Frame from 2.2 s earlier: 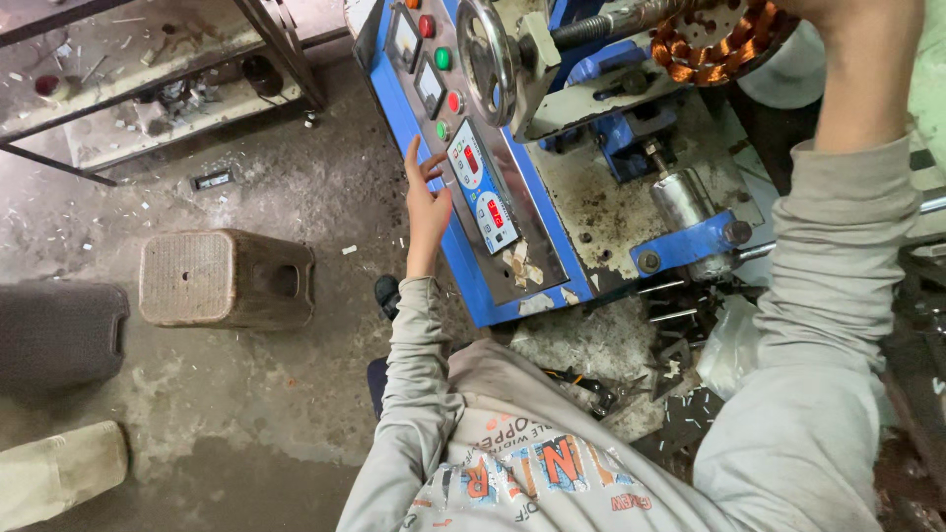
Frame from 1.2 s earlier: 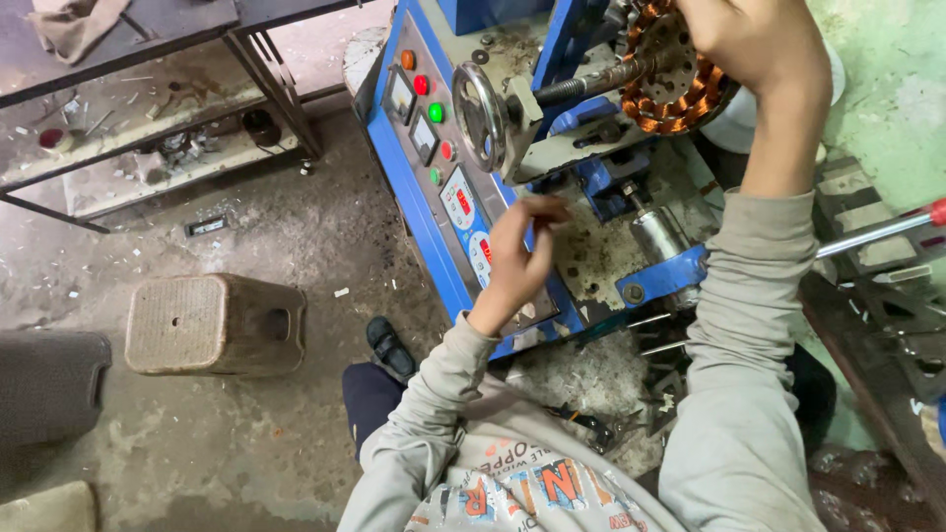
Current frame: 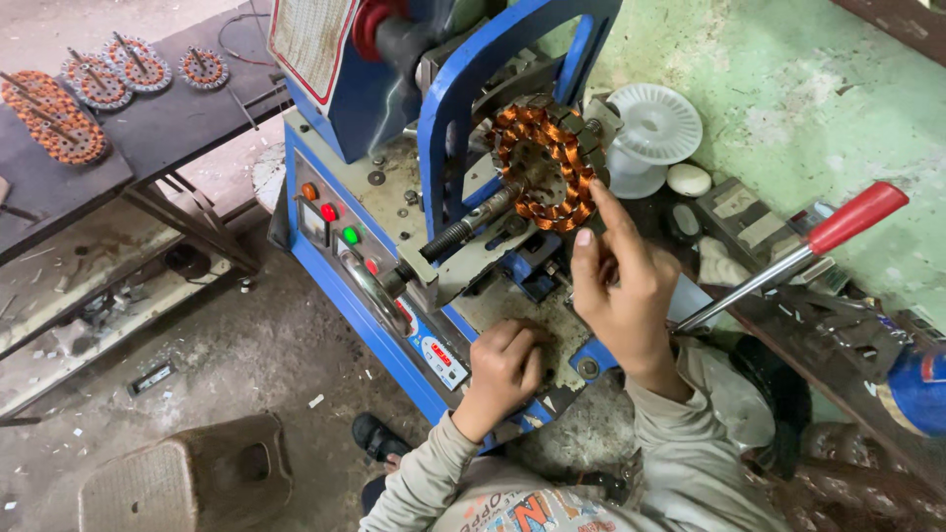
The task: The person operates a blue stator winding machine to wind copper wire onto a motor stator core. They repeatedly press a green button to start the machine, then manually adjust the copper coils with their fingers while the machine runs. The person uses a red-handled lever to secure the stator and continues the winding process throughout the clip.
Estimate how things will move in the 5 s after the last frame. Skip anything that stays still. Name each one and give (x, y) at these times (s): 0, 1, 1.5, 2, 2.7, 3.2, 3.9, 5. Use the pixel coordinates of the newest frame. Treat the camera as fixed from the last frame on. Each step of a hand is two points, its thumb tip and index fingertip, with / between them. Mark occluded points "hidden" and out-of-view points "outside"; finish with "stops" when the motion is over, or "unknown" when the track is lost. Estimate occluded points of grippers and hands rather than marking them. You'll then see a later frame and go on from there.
left hand: (535, 347)/(541, 340) (537, 354)/(541, 342) (537, 352)/(539, 338) (530, 361)/(531, 349) (523, 371)/(534, 355) (524, 377)/(536, 362) (523, 375)/(534, 362) (522, 373)/(533, 355)
right hand: (585, 232)/(597, 179) (593, 221)/(592, 195) (598, 242)/(607, 213) (584, 235)/(592, 206) (594, 232)/(605, 193) stops

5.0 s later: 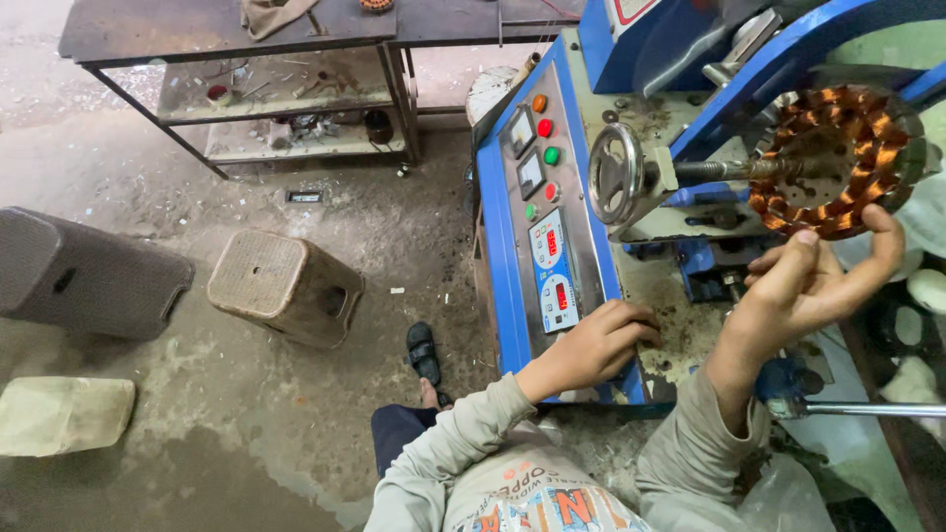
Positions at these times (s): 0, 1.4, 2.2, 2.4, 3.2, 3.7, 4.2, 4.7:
right hand: (811, 245)/(865, 218) (800, 242)/(872, 217) (793, 247)/(866, 219) (791, 245)/(867, 219) (791, 237)/(869, 223) (787, 241)/(867, 225) (793, 243)/(868, 221) (825, 265)/(833, 247)

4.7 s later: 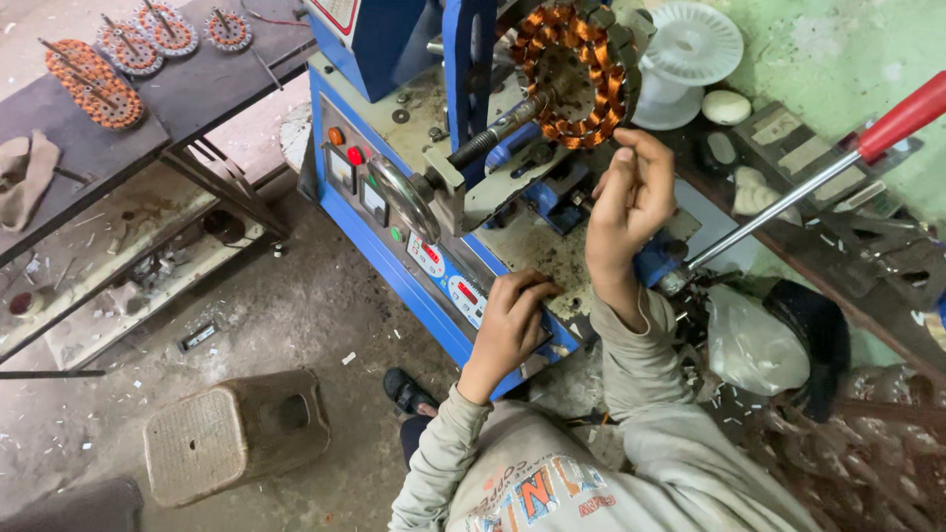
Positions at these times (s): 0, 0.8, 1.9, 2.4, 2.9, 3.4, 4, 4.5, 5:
right hand: (626, 153)/(622, 136) (613, 173)/(619, 149) (609, 166)/(613, 144) (606, 158)/(619, 158) (600, 158)/(607, 161) (607, 158)/(625, 146) (607, 157)/(638, 119) (602, 163)/(632, 124) (600, 165)/(623, 129)

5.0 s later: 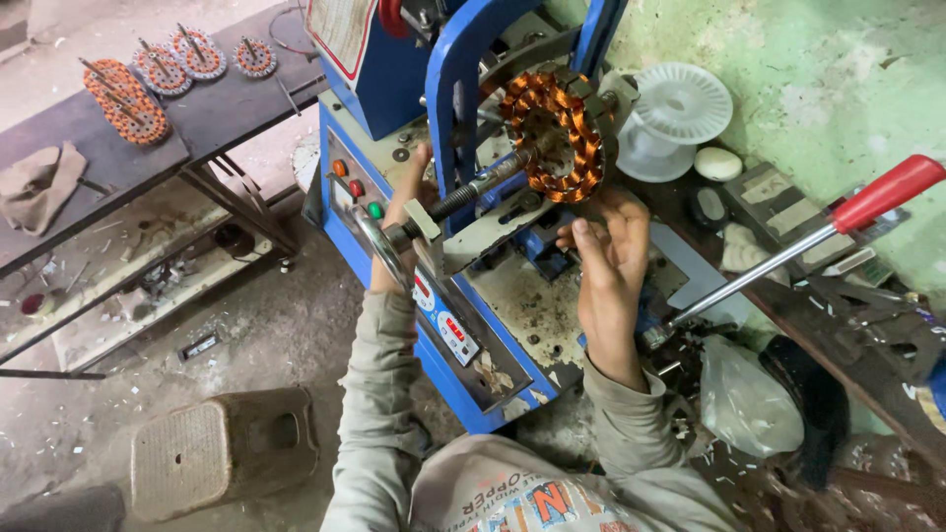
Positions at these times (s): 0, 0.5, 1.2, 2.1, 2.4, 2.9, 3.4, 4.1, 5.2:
copper-wound stator core: (557, 134) (557, 134) (553, 115) (565, 144) (558, 139) (552, 139) (544, 149) (533, 147) hidden
red-handled metal lever: (813, 239) (813, 239) (815, 223) (669, 424) (730, 357) (807, 251) (783, 240) stops
left hand: (411, 163)/(430, 159) (284, 287)/(290, 238) (588, 169)/(498, 105) (605, 221)/(519, 111) (598, 217)/(517, 102) (595, 214)/(513, 102) (595, 216)/(515, 104) (482, 292)/(487, 270) (409, 303)/(373, 263)
right hand: (583, 225)/(607, 193) (590, 227)/(598, 208) outside (686, 488)/(686, 452) (849, 349)/(823, 339) outside (525, 100)/(513, 72) (529, 93)/(499, 85) unknown

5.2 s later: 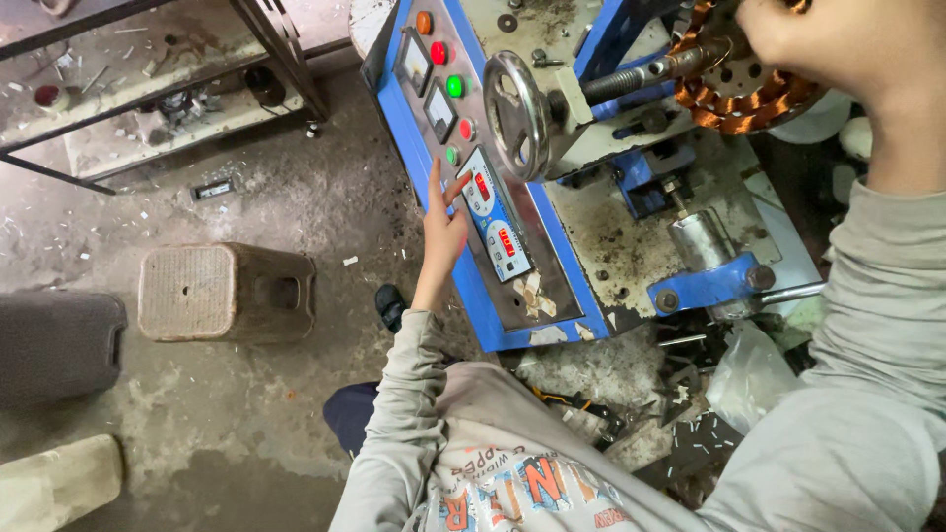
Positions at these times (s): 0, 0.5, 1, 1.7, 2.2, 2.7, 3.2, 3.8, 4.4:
left hand: (457, 211)/(432, 157) (624, 251)/(645, 234) (640, 260)/(648, 250) (633, 264)/(637, 251) stops

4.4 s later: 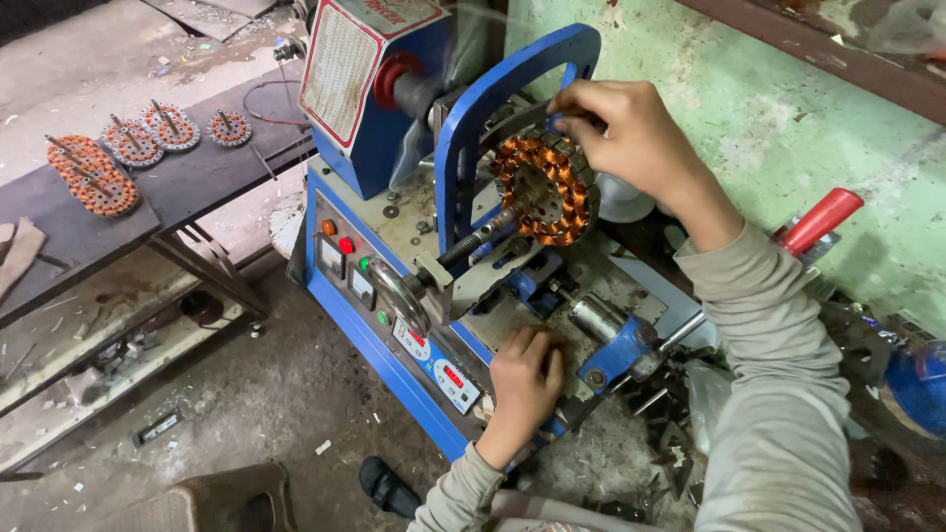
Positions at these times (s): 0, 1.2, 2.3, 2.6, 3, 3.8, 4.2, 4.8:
right hand: (563, 121)/(556, 104) (592, 147)/(577, 115) (598, 175)/(587, 152) (598, 182)/(573, 158) (609, 186)/(598, 165) (594, 203)/(618, 178) (587, 207)/(625, 164) (566, 209)/(624, 164)

